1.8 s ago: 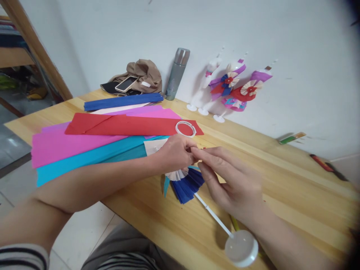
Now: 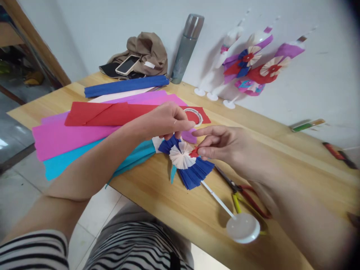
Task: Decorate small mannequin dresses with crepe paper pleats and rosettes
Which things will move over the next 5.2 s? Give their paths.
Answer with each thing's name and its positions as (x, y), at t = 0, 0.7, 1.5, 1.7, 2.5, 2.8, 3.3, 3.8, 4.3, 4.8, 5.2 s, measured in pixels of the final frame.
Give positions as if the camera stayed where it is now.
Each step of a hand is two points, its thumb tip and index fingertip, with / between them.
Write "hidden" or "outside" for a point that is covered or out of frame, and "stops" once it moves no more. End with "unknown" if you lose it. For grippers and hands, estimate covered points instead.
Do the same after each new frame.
left hand: (192, 127)/(183, 137) (178, 137)/(173, 146) (170, 155)/(178, 158) (169, 155)/(174, 158) (171, 156)/(175, 158) (169, 157)/(174, 159) (172, 161)/(178, 162) (171, 158)/(180, 160) (173, 162)/(175, 163) stops

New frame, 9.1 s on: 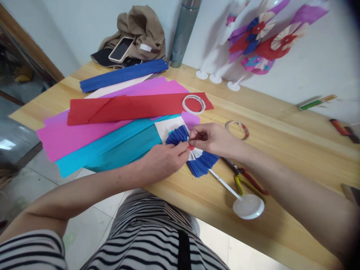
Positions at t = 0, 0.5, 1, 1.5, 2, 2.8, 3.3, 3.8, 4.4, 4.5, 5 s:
small mannequin with blue pleated dress: (200, 160) (200, 160) (200, 160) (201, 159) (217, 139) (254, 111) (265, 109) (242, 116) (269, 112) (273, 114) (227, 144)
small red paper flower: (191, 147) (192, 148) (192, 148) (191, 146) (207, 122) (244, 96) (259, 89) (233, 95) (258, 96) (263, 96) (218, 121)
left hand: (177, 156)/(186, 152) (177, 157)/(186, 154) (177, 157)/(185, 154) (174, 156)/(191, 152) (178, 120)/(185, 119) (262, 100)/(237, 93) (282, 79)/(252, 90) (249, 86)/(222, 98) (357, 63)/(295, 65) (346, 72)/(291, 75) (226, 119)/(222, 116)
right hand: (188, 143)/(193, 144) (191, 146)/(192, 145) (190, 147)/(192, 144) (214, 177)/(225, 182) (213, 161)/(224, 173) (208, 130)/(213, 147) (213, 133)/(219, 146) (210, 144)/(217, 155) (211, 138)/(219, 151) (212, 143)/(222, 155) (232, 176)/(258, 184)

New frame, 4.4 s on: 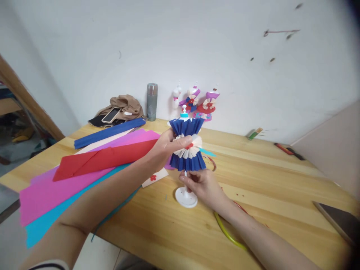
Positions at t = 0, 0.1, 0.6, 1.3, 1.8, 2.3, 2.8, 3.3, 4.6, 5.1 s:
small mannequin with blue pleated dress: (187, 157) (188, 158) (178, 181) (183, 212) (182, 214) (181, 211) (181, 209) (182, 209) (178, 213) (178, 212)
small red paper flower: (190, 146) (191, 146) (176, 163) (187, 195) (187, 196) (186, 193) (185, 192) (186, 193) (179, 196) (180, 194)
left hand: (198, 138)/(195, 132) (198, 140)/(195, 136) (179, 161)/(179, 158) (189, 200)/(194, 185) (190, 199)/(196, 185) (190, 198)/(195, 182) (189, 197)/(193, 180) (189, 196)/(194, 179) (181, 197)/(187, 186) (180, 195)/(182, 187)
right hand: (178, 177)/(188, 188) (178, 181)/(191, 192) (198, 212)/(218, 216) (187, 186)/(196, 194) (186, 190)/(195, 192) (186, 189)/(191, 186) (185, 190)/(190, 180) (184, 188)/(191, 182) (182, 190)/(183, 188) (187, 197)/(192, 205)

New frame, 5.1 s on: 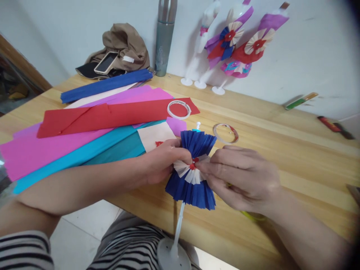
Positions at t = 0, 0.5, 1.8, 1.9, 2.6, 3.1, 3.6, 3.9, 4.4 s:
small mannequin with blue pleated dress: (190, 184) (190, 188) (193, 190) (193, 190) (192, 187) (193, 187) stops
small red paper flower: (194, 164) (194, 168) (199, 173) (199, 173) (196, 168) (198, 166) (201, 170) (203, 169) (198, 173)
left hand: (195, 166)/(198, 156) (197, 170)/(197, 157) (203, 175)/(207, 158) (202, 174)/(206, 158) (199, 170)/(203, 156) (200, 174)/(206, 155) (201, 177)/(206, 157) (206, 174)/(209, 156) (201, 172)/(203, 158)

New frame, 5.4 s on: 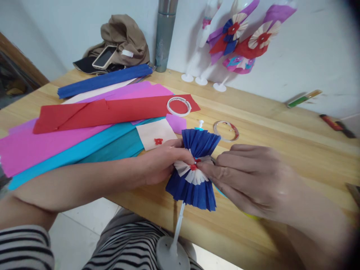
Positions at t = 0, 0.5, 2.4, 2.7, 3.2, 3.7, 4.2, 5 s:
small red paper flower: (195, 165) (194, 168) (205, 172) (200, 167) hidden hidden hidden hidden
small red paper flower: (159, 141) (159, 141) hidden (228, 138) (194, 164) (193, 164) (201, 163) (199, 164)
left hand: (198, 166)/(198, 154) (197, 169)/(200, 155) (224, 186)/(212, 160) (209, 168)/(209, 156) (203, 164)/(204, 157) (209, 165)/(206, 156) (210, 166)/(212, 158) (205, 160)/(205, 155)
right hand: (217, 170)/(204, 179) (209, 175)/(200, 184) unknown

